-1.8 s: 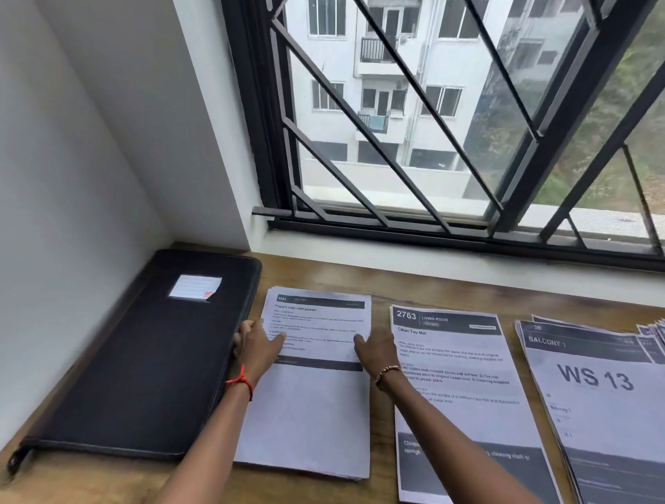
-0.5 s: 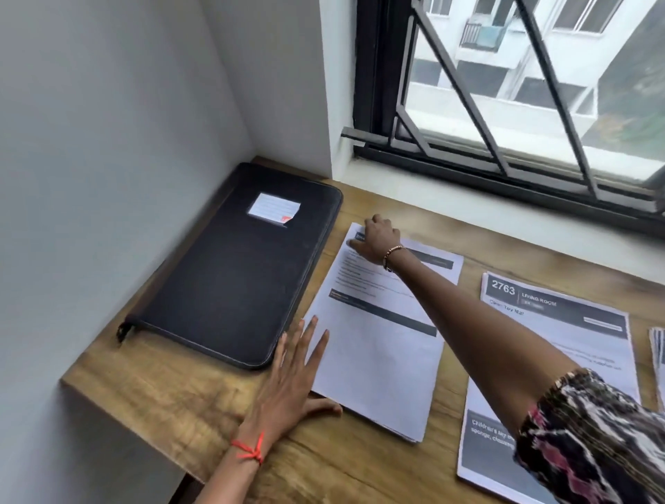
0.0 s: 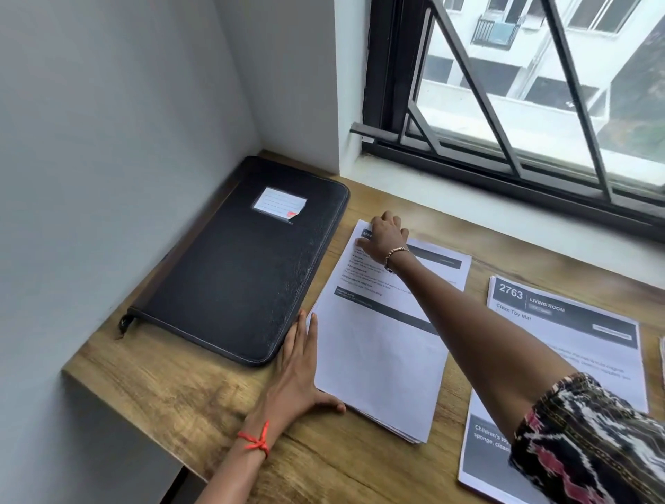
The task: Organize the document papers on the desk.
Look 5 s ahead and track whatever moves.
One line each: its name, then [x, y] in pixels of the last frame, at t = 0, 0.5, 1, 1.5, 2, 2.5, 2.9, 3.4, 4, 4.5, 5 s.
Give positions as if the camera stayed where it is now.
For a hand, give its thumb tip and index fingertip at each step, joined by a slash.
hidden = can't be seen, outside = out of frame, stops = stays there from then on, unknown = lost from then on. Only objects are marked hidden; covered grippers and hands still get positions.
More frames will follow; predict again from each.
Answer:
left hand: [350, 401]/[308, 307] [350, 400]/[309, 311] [349, 403]/[310, 311] [371, 443]/[381, 343] [398, 425]/[402, 376] [424, 443]/[426, 380] [587, 496]/[579, 416] outside outside outside/[664, 407] outside
right hand: [358, 236]/[371, 227] [355, 234]/[372, 219] [354, 234]/[372, 218] [440, 249]/[445, 245] [463, 254]/[455, 258] [479, 262]/[478, 254] [658, 337]/[654, 323] outside outside outside outside

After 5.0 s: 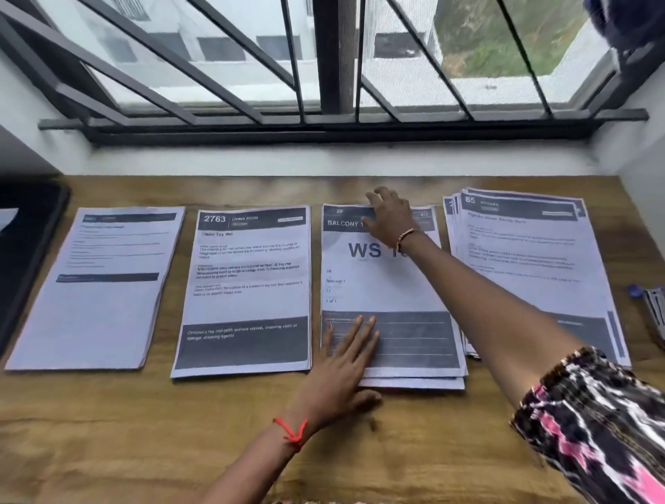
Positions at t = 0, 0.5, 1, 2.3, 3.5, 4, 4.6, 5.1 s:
left hand: [382, 392]/[374, 329] [384, 377]/[371, 330] [422, 383]/[409, 336] [354, 294]/[327, 270] [371, 238]/[351, 216] [370, 241]/[341, 218] [354, 234]/[321, 206] [351, 230]/[334, 203]
right hand: [363, 215]/[369, 194] [357, 213]/[366, 204] [363, 207]/[369, 198] [430, 258]/[442, 239] [377, 240]/[385, 211] [385, 232]/[415, 205] [429, 224]/[441, 213] [431, 223]/[436, 212]

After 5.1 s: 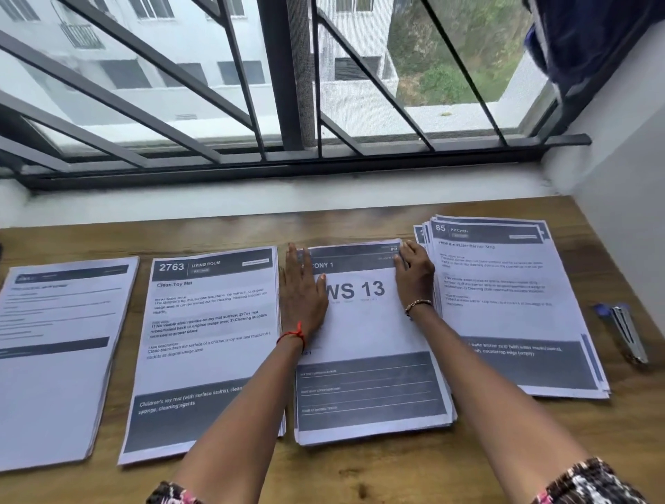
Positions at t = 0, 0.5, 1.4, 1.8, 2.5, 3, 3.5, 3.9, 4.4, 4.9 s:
"85 Kitchen" paper stack: [509, 301] [509, 301] [509, 301] [509, 301] [497, 303] [495, 307] [492, 304] [494, 304] [507, 304] [497, 306]
left hand: [319, 272]/[300, 245] [331, 277]/[309, 249] [394, 344]/[381, 301] [449, 343]/[433, 313] [464, 294]/[431, 281] [487, 297]/[435, 266] [552, 391]/[504, 333] [549, 389]/[503, 338] [548, 331]/[490, 283] [474, 304]/[432, 275]
right hand: [399, 257]/[404, 245] [391, 259]/[396, 245] [460, 331]/[457, 324] [506, 330]/[502, 331] [537, 272]/[549, 274] [529, 265]/[539, 261] [469, 227]/[471, 203] [462, 229]/[462, 225] [512, 238]/[517, 221] [539, 275]/[541, 262]

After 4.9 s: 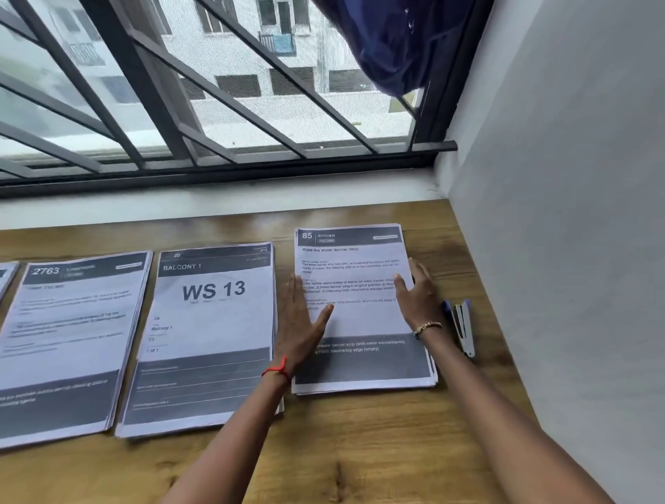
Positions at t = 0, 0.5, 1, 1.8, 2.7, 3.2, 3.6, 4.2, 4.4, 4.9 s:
left hand: [329, 302]/[295, 275] [318, 261]/[310, 256] [317, 254]/[303, 242] [299, 255]/[290, 237] [289, 267]/[291, 230] [291, 263]/[292, 231] [302, 284]/[295, 262] [307, 323]/[291, 297] [308, 329]/[291, 298] [302, 321]/[284, 291]
right hand: [394, 274]/[406, 262] [400, 244]/[410, 234] [405, 235]/[405, 224] [392, 229]/[392, 226] [392, 230]/[398, 220] [396, 230]/[398, 222] [406, 256]/[408, 244] [403, 323]/[413, 299] [399, 327]/[412, 300] [398, 319]/[403, 300]

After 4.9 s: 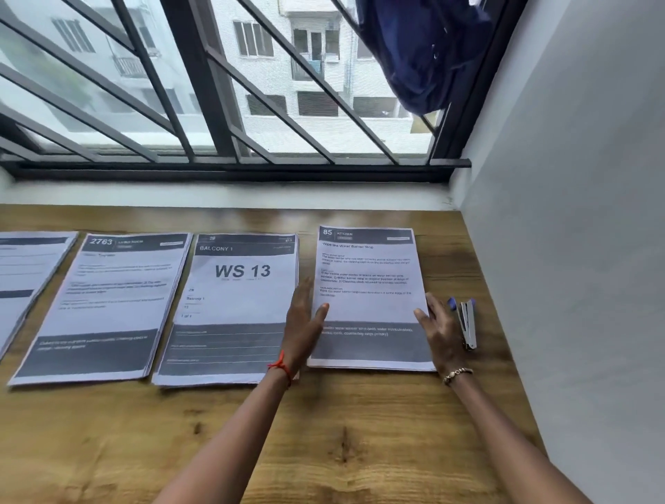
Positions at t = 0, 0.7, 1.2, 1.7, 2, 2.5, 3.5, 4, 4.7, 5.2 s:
"WS 13 Balcony" paper stack: [236, 304] [243, 304] [250, 306] [248, 304] [250, 305] [254, 308] [254, 310] [254, 311] [252, 308] [234, 301]
"85 Kitchen" paper stack: [370, 294] [384, 296] stops
left hand: [325, 302]/[312, 275] [207, 285]/[198, 268] [214, 299]/[199, 274] [207, 279]/[194, 261] [208, 255]/[211, 251] [209, 261]/[204, 238] [208, 272]/[209, 243] [214, 270]/[234, 249] [204, 263]/[220, 233] [111, 253]/[113, 233]
right hand: [411, 306]/[417, 294] [282, 287]/[293, 282] [284, 293]/[302, 276] [294, 274]/[306, 261] [289, 248]/[294, 240] [288, 250]/[300, 235] [286, 259]/[301, 247] [282, 262]/[286, 240] [276, 254]/[296, 239] [206, 242]/[219, 230]

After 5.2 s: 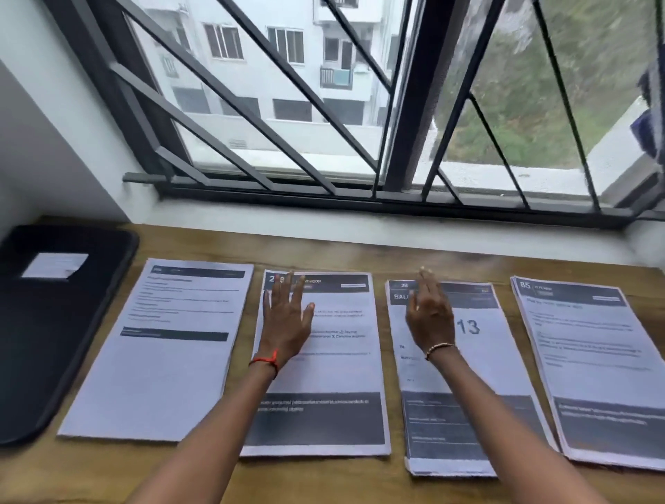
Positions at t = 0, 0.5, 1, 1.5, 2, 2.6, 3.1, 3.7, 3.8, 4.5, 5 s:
white paper stack with thin dark stripes: [173, 342] [173, 342] [173, 342] [173, 342] [173, 342] [173, 342] [182, 341] [190, 345] [190, 345] [198, 348] [198, 346]
left hand: [313, 300]/[302, 273] [290, 298]/[266, 271] [293, 302]/[269, 275] [287, 303]/[264, 274] [278, 366]/[261, 334] [270, 360]/[255, 325] [170, 309]/[156, 291] [161, 306]/[142, 293] [160, 304]/[142, 294] [168, 286]/[153, 273] [168, 286]/[148, 268]
right hand: [417, 294]/[419, 278] [363, 297]/[376, 281] [363, 303]/[374, 289] [364, 305]/[375, 289] [374, 364]/[382, 342] [361, 359]/[373, 335] [252, 311]/[256, 298] [235, 315]/[254, 297] [235, 315]/[252, 298] [247, 297]/[255, 287] [246, 297]/[254, 281]

